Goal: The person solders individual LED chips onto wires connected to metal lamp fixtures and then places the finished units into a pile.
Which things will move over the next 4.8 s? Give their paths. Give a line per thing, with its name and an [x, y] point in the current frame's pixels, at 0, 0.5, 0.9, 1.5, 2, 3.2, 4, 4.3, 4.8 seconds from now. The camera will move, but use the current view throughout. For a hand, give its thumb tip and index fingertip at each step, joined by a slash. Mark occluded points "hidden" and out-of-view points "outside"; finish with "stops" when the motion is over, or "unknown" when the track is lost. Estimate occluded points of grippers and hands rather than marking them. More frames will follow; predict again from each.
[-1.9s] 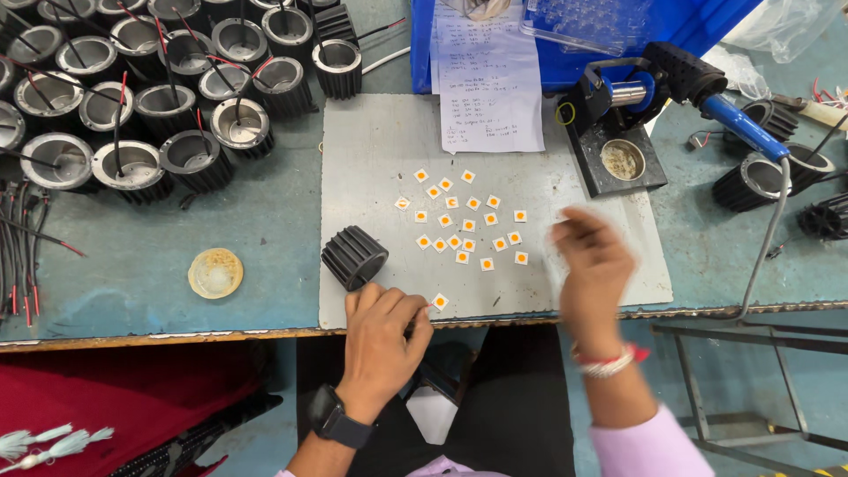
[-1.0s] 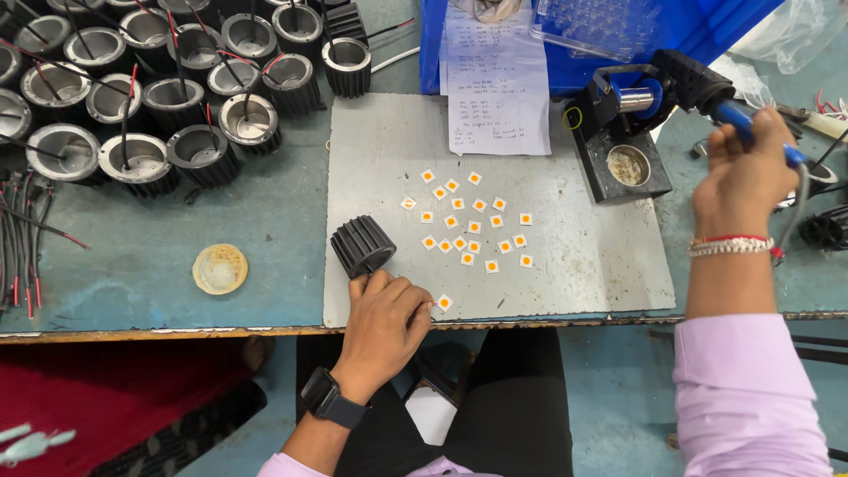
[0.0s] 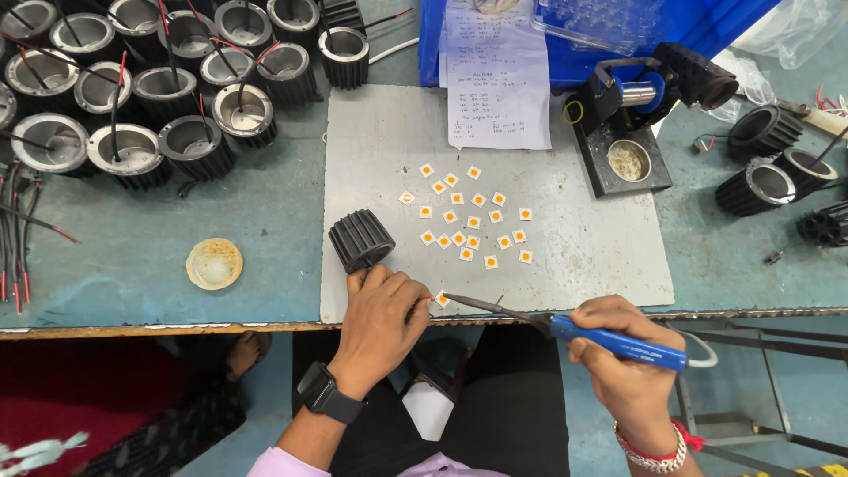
blue soldering iron: [562, 327] [544, 331] [524, 350] [570, 313] [487, 262] [463, 250] [453, 244] [459, 245] [462, 245]
black finned lamp fixture with wire: [362, 240] [363, 240] [362, 240] [364, 241] [369, 238] [383, 234] stops
left hand: [427, 301]/[424, 301] [427, 303]/[423, 302] [426, 303]/[424, 302] [427, 303]/[424, 303] [434, 307]/[435, 301] [427, 306]/[444, 300] [428, 309]/[428, 305] [422, 310]/[410, 303] [420, 309]/[411, 303]
right hand: [575, 338]/[578, 320] [558, 347]/[560, 330] [538, 368]/[539, 350] [578, 337]/[593, 315] [469, 310]/[476, 282] [468, 315]/[450, 274] [447, 312]/[439, 263] stops

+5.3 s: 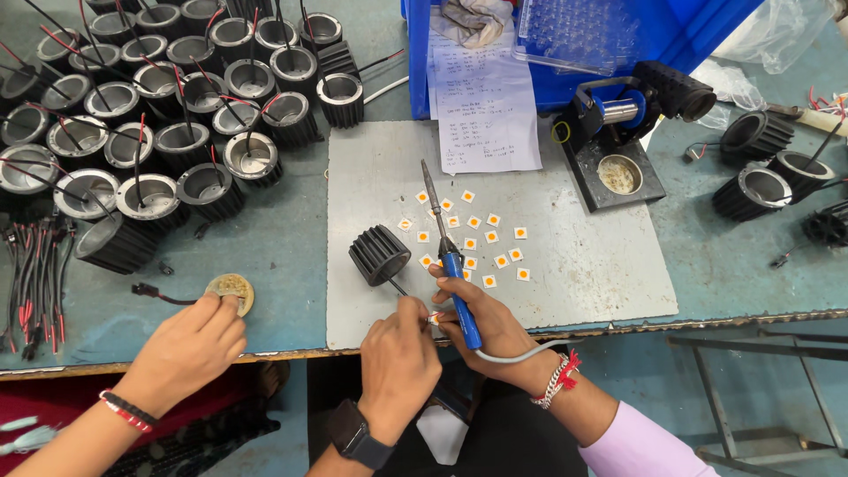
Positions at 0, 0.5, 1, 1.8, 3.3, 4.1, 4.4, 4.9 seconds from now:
blue soldering iron: [452, 264] [453, 266] [451, 265] [452, 265] [453, 264] [453, 263] [451, 263] [474, 265]
left hand: [423, 327]/[421, 317] [425, 331]/[416, 328] [422, 332]/[411, 334] [419, 332]/[408, 328] stops
right hand: [445, 329]/[440, 280] [445, 330]/[441, 281] [442, 332]/[439, 284] [441, 331]/[441, 284] [441, 328]/[442, 280] [442, 328]/[441, 280] [441, 327]/[441, 280] [464, 318]/[470, 277]

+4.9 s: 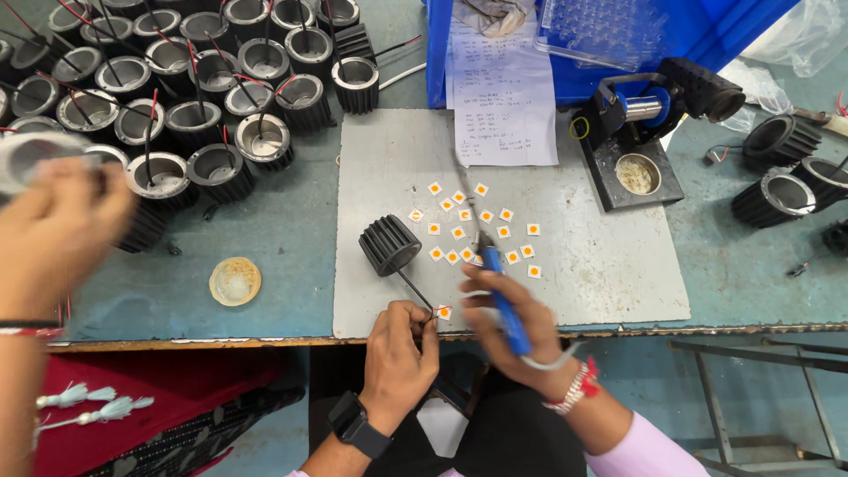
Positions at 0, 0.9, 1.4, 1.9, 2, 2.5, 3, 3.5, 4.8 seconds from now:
blue soldering iron: [492, 260] [540, 353] [535, 351] [539, 348] [536, 349] [531, 349] [530, 349] [532, 346] [839, 316]
left hand: [430, 324]/[420, 317] [427, 327]/[417, 320] [427, 328]/[417, 321] [427, 327]/[415, 320] [428, 326]/[415, 320] [427, 323]/[414, 319] [427, 322]/[414, 318] [426, 322]/[414, 315] [409, 324]/[409, 289]
right hand: [478, 313]/[486, 272] [561, 367]/[556, 349] [555, 367]/[549, 350] [556, 365]/[551, 347] [556, 366]/[551, 348] [552, 365]/[547, 347] [552, 364]/[546, 346] [555, 361]/[549, 343] [833, 340]/outside

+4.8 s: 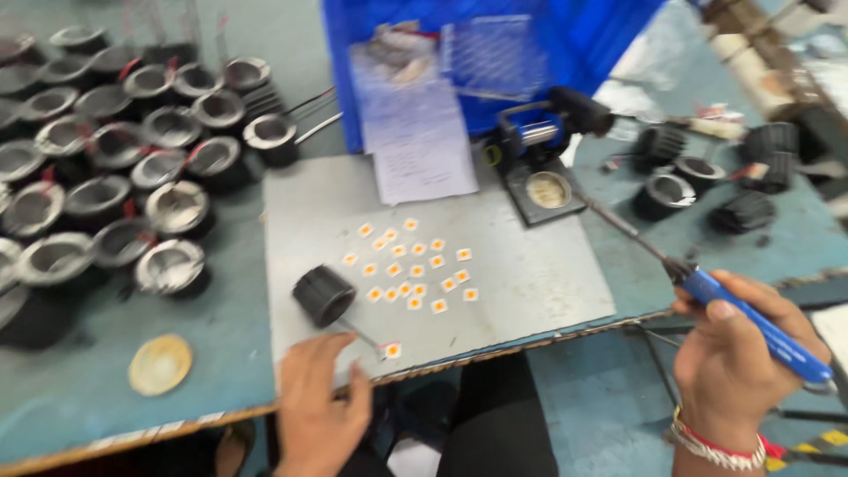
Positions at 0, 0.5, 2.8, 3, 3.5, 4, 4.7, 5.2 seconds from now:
blue soldering iron: [702, 285] [712, 140] [591, 129] stops
black finned lamp fixture with wire: [323, 294] [327, 290] hidden hidden [688, 219] stops
black finned lamp fixture with wire: hidden hidden hidden [207, 225] [250, 304] [261, 328] [276, 311] [281, 307]
white and yellow LED chip: [375, 294] [375, 294] [375, 294] [375, 294] [375, 294] [376, 338] [380, 342] [383, 340]
left hand: [355, 363]/[348, 328] [319, 325]/[348, 281] [260, 293]/[186, 259] [239, 220]/[180, 195] [343, 327]/[339, 326] [356, 352]/[361, 351] [359, 344]/[357, 344] [355, 360]/[368, 347]
right hand: [712, 305]/[719, 289] [673, 138]/[684, 133] [566, 282]/[587, 273] [501, 325]/[515, 310] [386, 337]/[381, 295] [388, 358]/[384, 341] [391, 348]/[379, 337] [481, 282]/[484, 256]

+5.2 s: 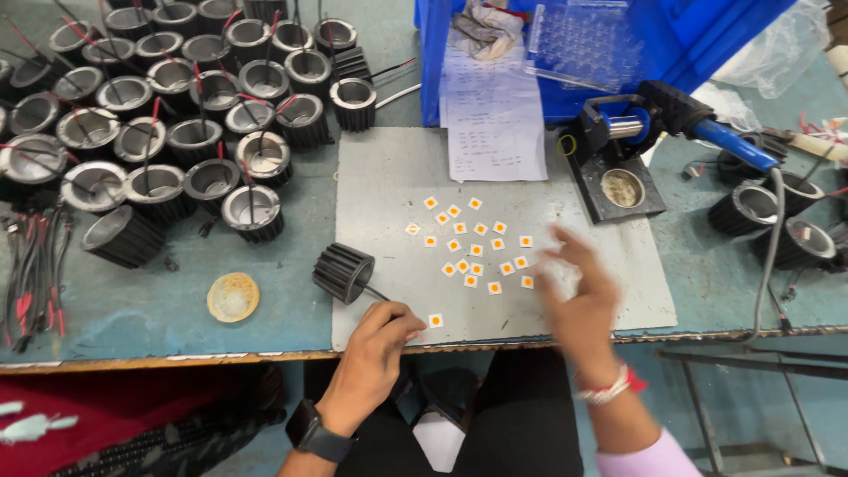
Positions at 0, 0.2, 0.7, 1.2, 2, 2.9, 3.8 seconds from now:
blue soldering iron: [710, 131] [710, 131] [710, 131] [710, 131] [734, 173] [509, 346] [501, 348]
left hand: [405, 334]/[420, 324] [410, 331]/[418, 322] [413, 326]/[412, 318] [414, 329]/[412, 321] [414, 327]/[406, 327] stops
right hand: [540, 278]/[547, 253] [661, 203]/[671, 187] [432, 326]/[431, 312] [652, 184]/[669, 173] [750, 183]/[766, 172] [538, 357]/[538, 342] [532, 360]/[529, 346]

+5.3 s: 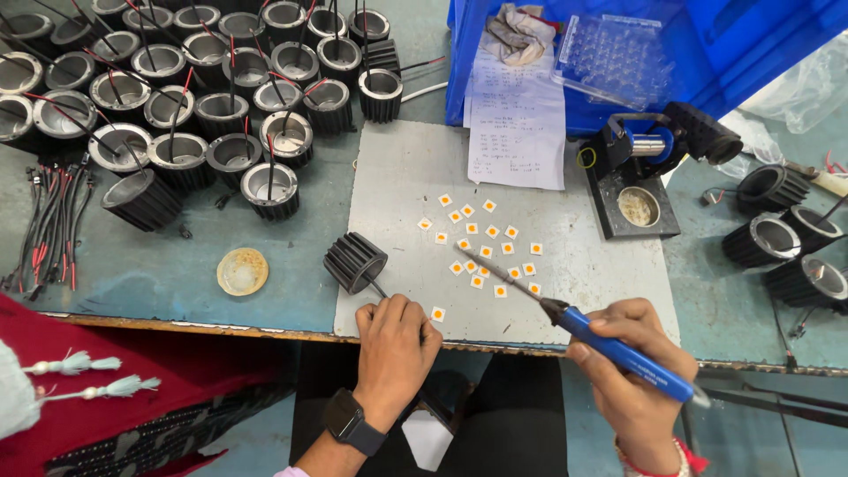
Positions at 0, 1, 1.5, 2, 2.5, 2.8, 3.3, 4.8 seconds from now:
blue soldering iron: [574, 321] [466, 284] [461, 271] [464, 258] [455, 253] [445, 255] [458, 262] [459, 260]
left hand: [429, 326]/[421, 325] [430, 317]/[440, 305] [430, 315]/[448, 303] [438, 319]/[440, 313] [435, 322]/[443, 314] [434, 321]/[436, 304] [434, 315]/[422, 299] [433, 319]/[424, 298]
right hand: [580, 347]/[593, 327] [460, 325]/[457, 299] [461, 321]/[452, 286] [452, 318]/[453, 271] [454, 323]/[445, 266] [451, 323]/[435, 266] [450, 321]/[447, 267] [447, 320]/[448, 266]

